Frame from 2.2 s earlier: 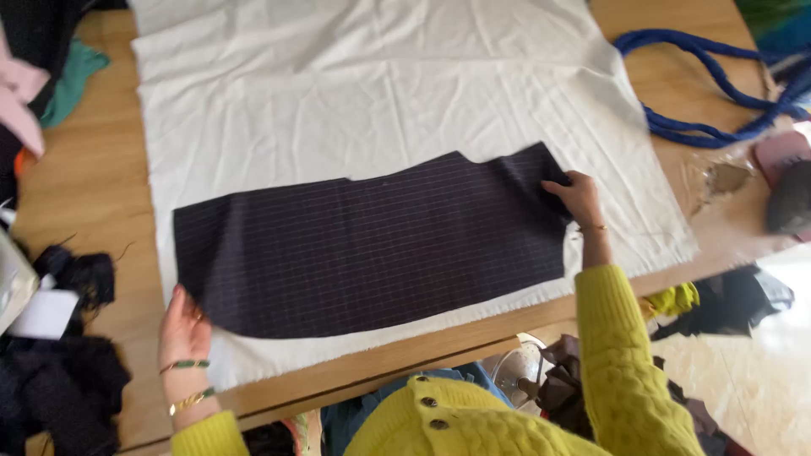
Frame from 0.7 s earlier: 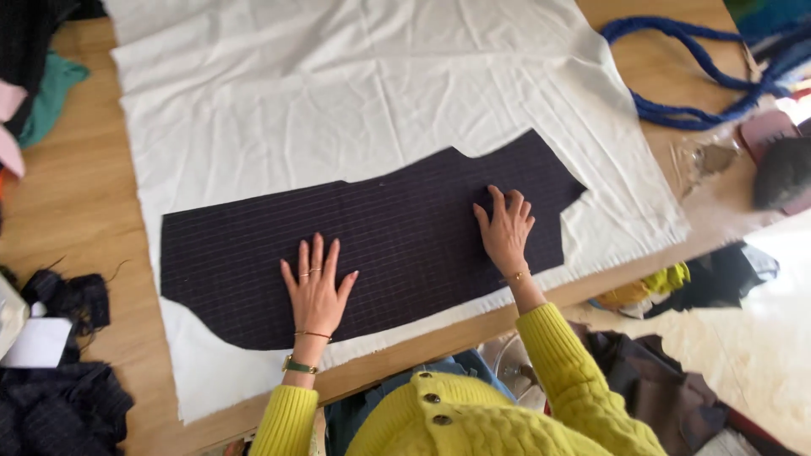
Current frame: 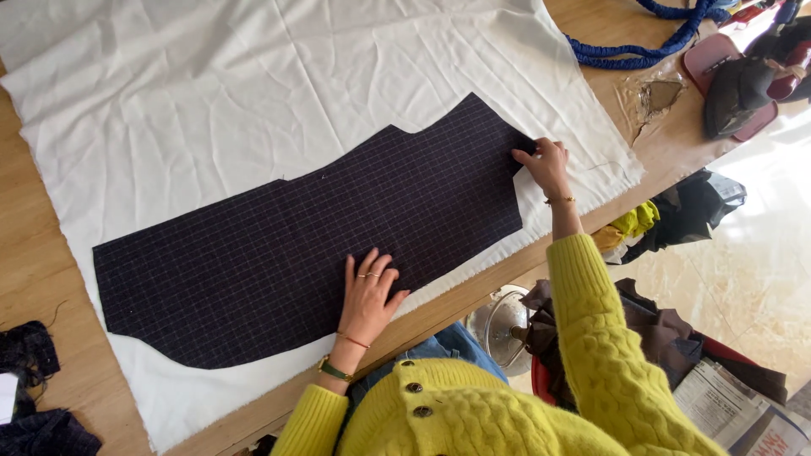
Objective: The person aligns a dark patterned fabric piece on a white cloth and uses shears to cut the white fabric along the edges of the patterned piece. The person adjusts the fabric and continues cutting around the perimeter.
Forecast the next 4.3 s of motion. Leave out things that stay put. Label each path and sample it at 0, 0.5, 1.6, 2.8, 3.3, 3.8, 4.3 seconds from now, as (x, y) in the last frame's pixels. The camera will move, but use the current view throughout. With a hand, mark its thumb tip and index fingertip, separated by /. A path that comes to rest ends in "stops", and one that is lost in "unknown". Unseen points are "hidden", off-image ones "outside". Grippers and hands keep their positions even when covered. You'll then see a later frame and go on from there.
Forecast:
left hand: (409, 293)/(398, 277) (381, 314)/(383, 296) (299, 345)/(297, 341) (392, 313)/(394, 297) (425, 319)/(415, 302) (384, 290)/(362, 263) (379, 282)/(353, 268)
right hand: (511, 151)/(529, 146) (528, 169)/(539, 160) (516, 207)/(526, 205) (513, 155)/(530, 137) (495, 243)/(482, 245) (457, 192)/(458, 168) (479, 217)/(490, 208)

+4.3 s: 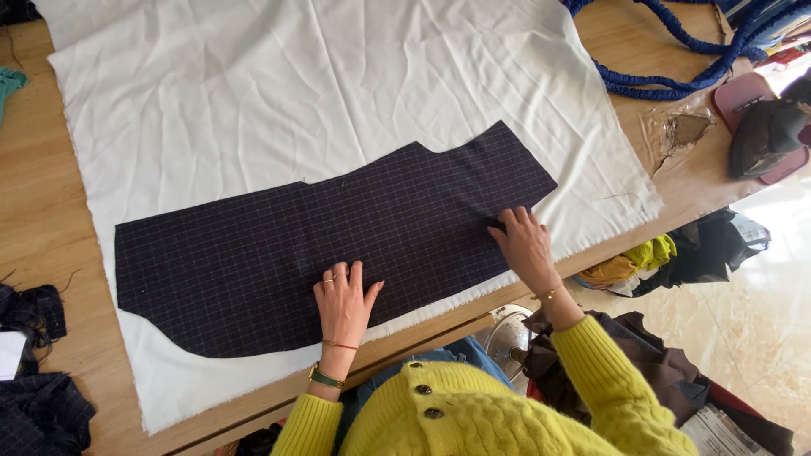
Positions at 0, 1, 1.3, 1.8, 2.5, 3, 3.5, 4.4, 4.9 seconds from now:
dark checked fabric piece: (340, 248) (340, 250) (346, 253) (345, 255) (344, 259) (351, 255) (357, 248) stops
left hand: (382, 285)/(358, 268) (174, 332)/(158, 341) (196, 313)/(178, 328) (177, 313)/(171, 327) (163, 325)/(160, 335) (168, 307)/(107, 316) (299, 299)/(291, 292) (241, 323)/(212, 320) (161, 256)/(131, 257)
right hand: (489, 231)/(501, 223) (358, 312)/(349, 303) (335, 348)/(312, 342) (339, 332)/(330, 327) (343, 332)/(340, 333) (441, 220)/(440, 214) (518, 165)/(531, 168) (520, 138)/(524, 150) (500, 137)/(503, 130)

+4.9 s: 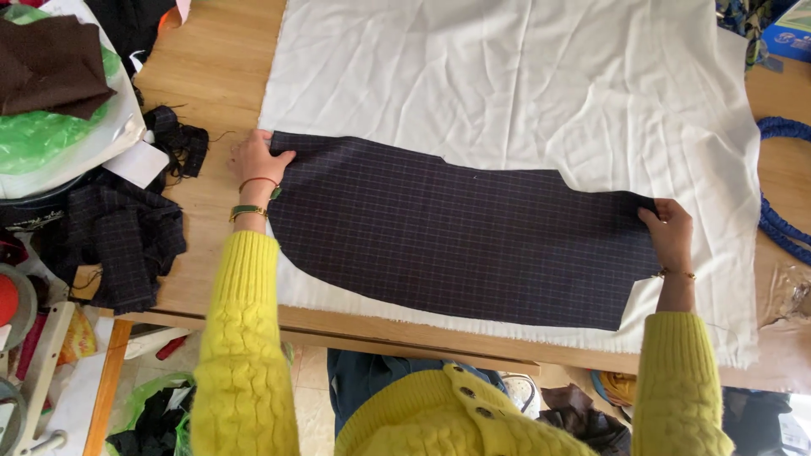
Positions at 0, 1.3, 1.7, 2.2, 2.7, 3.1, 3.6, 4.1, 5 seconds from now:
dark checked fabric piece: (456, 238) (446, 225) (446, 225) (446, 221) (444, 222) (449, 222) (449, 222) (454, 231) (454, 231)
left hand: (293, 153)/(271, 140) (382, 213)/(367, 180) (475, 311)/(483, 287) (470, 314)/(474, 305) (473, 307)/(473, 305) (478, 306)/(472, 304) (477, 307)/(472, 305) (501, 281)/(500, 242) (327, 221)/(315, 200)
right hand: (639, 210)/(644, 205) (706, 319)/(734, 318) (647, 304)/(651, 299) (628, 320)/(635, 324) (620, 314)/(626, 326) (626, 314)/(629, 329) (622, 317)/(627, 329) (549, 263)/(577, 246) (406, 295)/(411, 264)

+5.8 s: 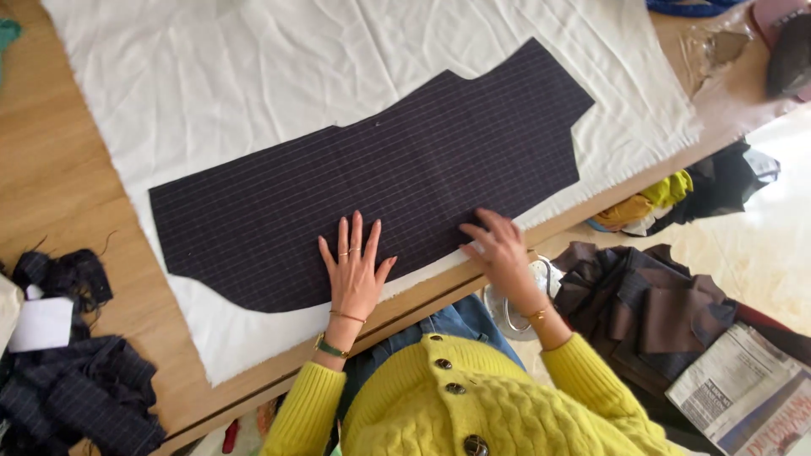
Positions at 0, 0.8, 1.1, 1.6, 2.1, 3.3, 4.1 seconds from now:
large white cloth: (367, 86) (367, 86) (367, 86) (367, 86) (367, 86) (367, 86) (377, 61)
left hand: (395, 257)/(378, 220) (475, 243)/(475, 217) (521, 200)/(510, 176) (547, 180)/(540, 163) (522, 157)/(516, 136) (451, 88)/(421, 50) (320, 3)/outside
right hand: (460, 251)/(461, 228) (618, 162)/(627, 150) (622, 133)/(630, 118) (553, 113)/(547, 91) (574, 101)/(573, 92) outside outside

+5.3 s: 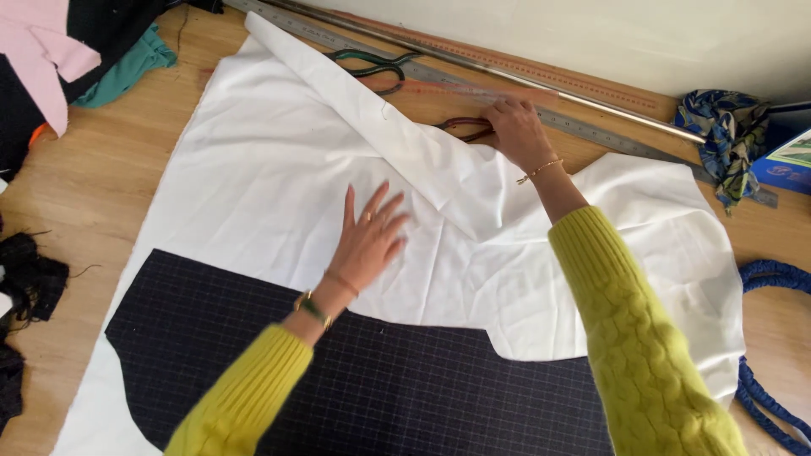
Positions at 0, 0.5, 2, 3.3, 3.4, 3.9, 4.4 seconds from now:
large white cloth: (418, 272) (414, 295) stops
large dark-handled tailor's shears: (456, 128) (589, 151) outside outside outside outside outside
left hand: (406, 240)/(407, 218) outside/(383, 414) outside (384, 436)/(370, 395) (299, 419)/(273, 383) (85, 426)/(38, 402) outside
right hand: (498, 131)/(482, 115) (655, 198)/(660, 195) outside outside outside outside outside

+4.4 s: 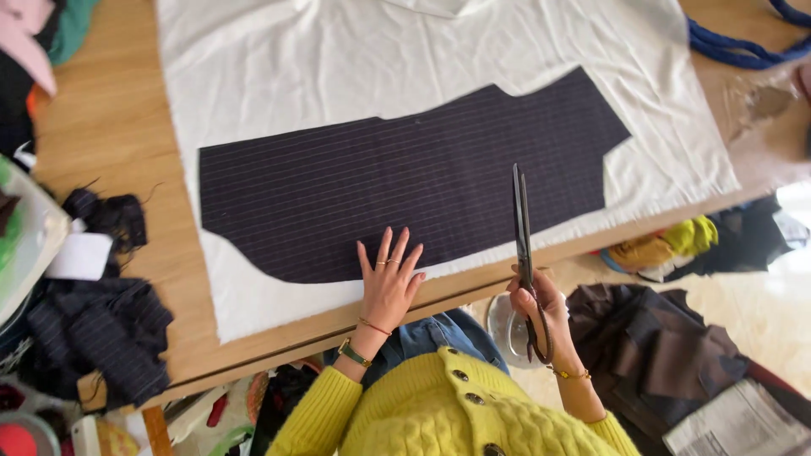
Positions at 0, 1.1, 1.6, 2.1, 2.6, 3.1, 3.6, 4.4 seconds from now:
large dark-handled tailor's shears: (526, 272) (682, 308) (641, 278) (678, 301) (651, 271) (655, 271) (642, 269) (641, 268)
left hand: (426, 275)/(422, 246) (588, 261)/(600, 234) (619, 260)/(628, 230) (599, 224)/(602, 216) (590, 206)/(591, 204) stops
right hand: (520, 290)/(515, 267) (735, 321)/(657, 301) (657, 289)/(628, 273) (695, 320)/(665, 297) (668, 287)/(636, 269) (669, 284)/(639, 264) (657, 280)/(631, 262) (632, 269)/(634, 254)

